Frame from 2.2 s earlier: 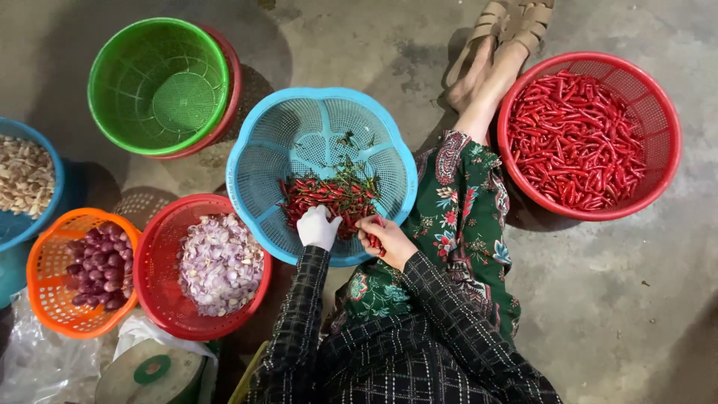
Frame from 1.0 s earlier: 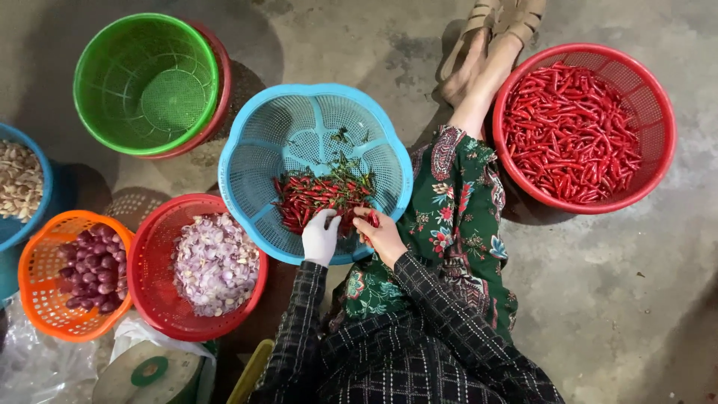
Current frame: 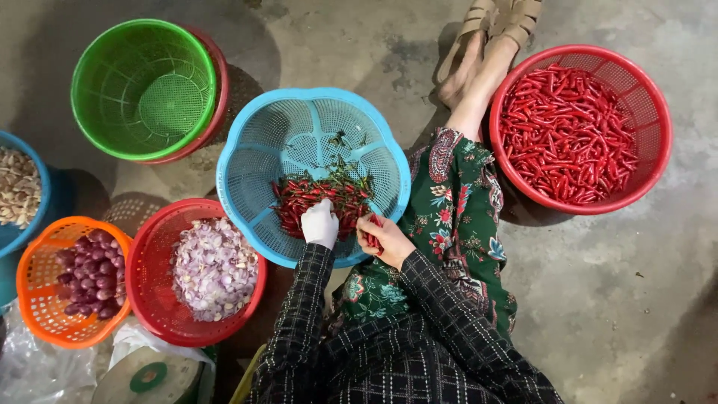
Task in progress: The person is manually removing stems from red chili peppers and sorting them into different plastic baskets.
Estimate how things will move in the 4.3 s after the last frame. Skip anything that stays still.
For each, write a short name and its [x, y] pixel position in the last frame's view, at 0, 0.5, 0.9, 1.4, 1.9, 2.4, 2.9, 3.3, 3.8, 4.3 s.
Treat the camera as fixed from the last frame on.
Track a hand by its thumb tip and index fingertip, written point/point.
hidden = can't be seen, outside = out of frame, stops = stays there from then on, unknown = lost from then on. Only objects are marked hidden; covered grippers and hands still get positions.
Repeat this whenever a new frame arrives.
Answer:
left hand: [333, 215]/[330, 211] [334, 214]/[329, 210] [346, 221]/[345, 224] [345, 223]/[339, 217] [340, 223]/[347, 226] [340, 238]/[324, 230] [339, 233]/[336, 229] [346, 232]/[343, 226] [346, 241]/[342, 237] [292, 202]/[281, 197]
right hand: [358, 218]/[358, 223] [350, 227]/[349, 224] [369, 207]/[366, 213] [355, 220]/[355, 216] [358, 216]/[356, 216] [595, 177]/[556, 169] [356, 225]/[351, 213] [349, 223]/[351, 218] [345, 227]/[344, 228] [350, 221]/[344, 225]

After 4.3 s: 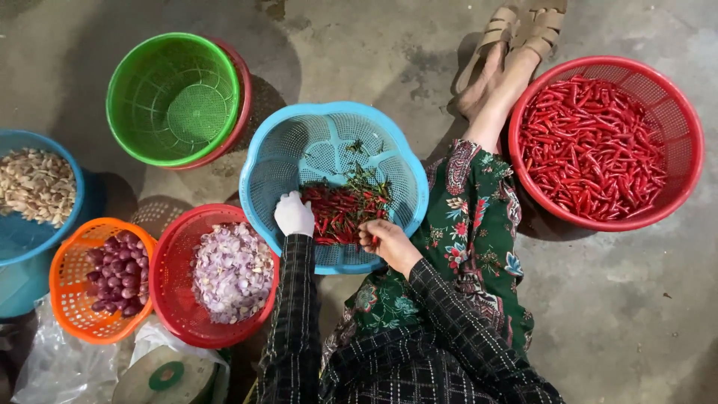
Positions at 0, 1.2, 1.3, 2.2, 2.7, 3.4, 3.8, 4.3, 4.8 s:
handful of red chili peppers: [371, 239] [373, 242] [373, 242] [389, 239] [392, 233] [386, 234] [380, 243] [377, 239] [381, 243]
left hand: [310, 204]/[299, 199] [318, 211]/[306, 210] [319, 213]/[311, 210] [372, 244]/[373, 244] [373, 236]/[370, 231] [369, 241]/[366, 234] [349, 230]/[344, 239] [342, 218]/[338, 215] [369, 244]/[370, 246]
right hand: [367, 224]/[361, 228] [365, 229]/[360, 226] [365, 230]/[359, 227] [384, 223]/[376, 231] [382, 225]/[383, 226] [376, 228]/[380, 232] [372, 225]/[371, 233] [367, 232]/[364, 225] [373, 221]/[376, 232]

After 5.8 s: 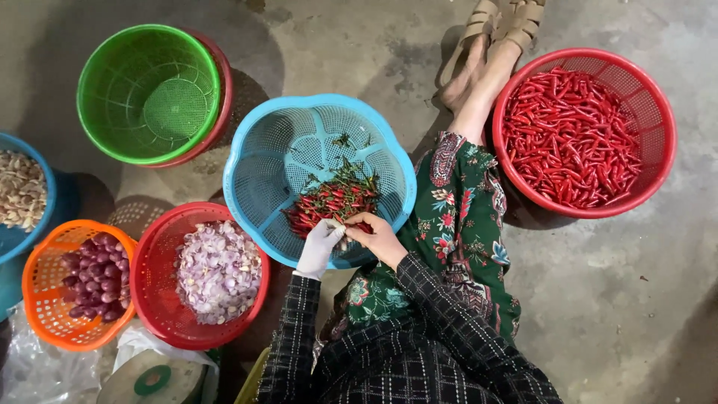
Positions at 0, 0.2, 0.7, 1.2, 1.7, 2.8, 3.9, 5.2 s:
left hand: [344, 228]/[343, 228] [343, 226]/[347, 232] [346, 243]/[348, 245] [327, 207]/[335, 196] [336, 212]/[335, 206] [356, 240]/[360, 239] [346, 231]/[350, 226] [317, 212]/[313, 209]
right hand: [348, 232]/[346, 221] [349, 231]/[349, 226] [346, 233]/[348, 233] [363, 216]/[364, 225] [358, 221]/[354, 226] [356, 212]/[361, 225] [350, 225]/[345, 219] [354, 224]/[350, 230]

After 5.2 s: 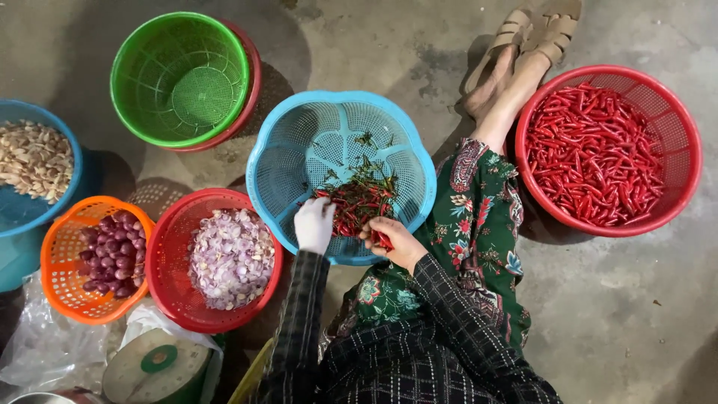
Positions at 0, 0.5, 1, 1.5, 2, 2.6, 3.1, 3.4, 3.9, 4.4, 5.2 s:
left hand: [333, 207]/[329, 204] [341, 217]/[339, 208] [359, 231]/[359, 237] [371, 231]/[371, 240] [359, 226]/[360, 222] [365, 233]/[361, 233] [361, 230]/[363, 229] [360, 231]/[360, 227] [362, 224]/[363, 223] [368, 237]/[369, 234] [361, 229]/[360, 225]
right hand: [370, 222]/[365, 228] [362, 226]/[363, 231] [365, 225]/[360, 222] [374, 211]/[378, 223] [376, 214]/[372, 212] [372, 218]/[369, 221] [381, 214]/[377, 219] [366, 227]/[367, 225] [374, 215]/[371, 218] [380, 215]/[375, 208] [366, 227]/[365, 217]

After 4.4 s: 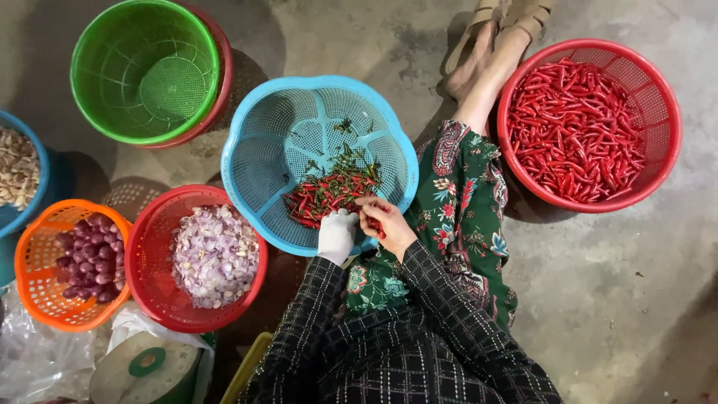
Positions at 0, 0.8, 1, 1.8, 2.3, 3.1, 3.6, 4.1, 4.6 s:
left hand: [353, 227]/[355, 224] [345, 220]/[344, 216] [350, 227]/[349, 226] [318, 212]/[316, 206] [350, 228]/[350, 229] [345, 224]/[347, 227] [347, 214]/[348, 217] [340, 206]/[335, 204] [352, 224]/[353, 220]
right hand: [363, 205]/[357, 198] [349, 217]/[348, 208] [349, 218]/[350, 214] [350, 221]/[346, 218] [354, 213]/[352, 214] [351, 214]/[350, 212] [363, 200]/[362, 209] [356, 211]/[354, 206] [357, 206]/[358, 208]

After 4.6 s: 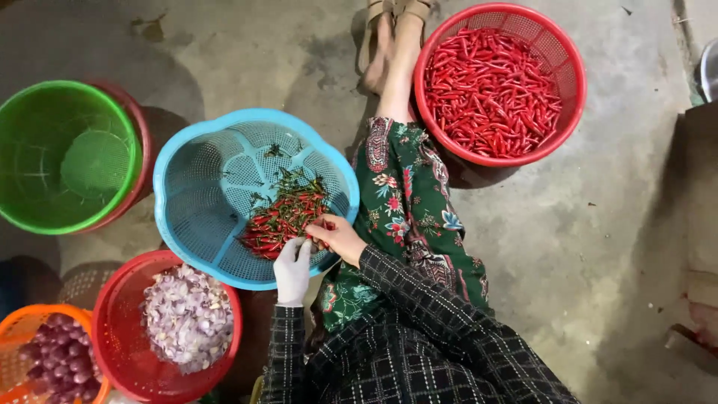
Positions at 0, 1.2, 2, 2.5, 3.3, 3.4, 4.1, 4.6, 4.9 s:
single red chili pepper: hidden hidden hidden hidden hidden hidden hidden [286, 227] [308, 237]
left hand: [309, 246]/[310, 242] [301, 239]/[302, 228] [299, 242]/[293, 245] [289, 246]/[287, 248] [291, 251]/[286, 251] [287, 252]/[282, 249] [285, 237]/[285, 238] [296, 223]/[288, 220] [306, 246]/[304, 235]
right hand: [309, 227]/[311, 229] [306, 234]/[312, 238] [312, 245]/[311, 243] [312, 242]/[309, 245] [394, 174]/[386, 168] [321, 224]/[316, 219] [310, 234]/[307, 233] [313, 231]/[311, 224] [306, 240]/[307, 230]

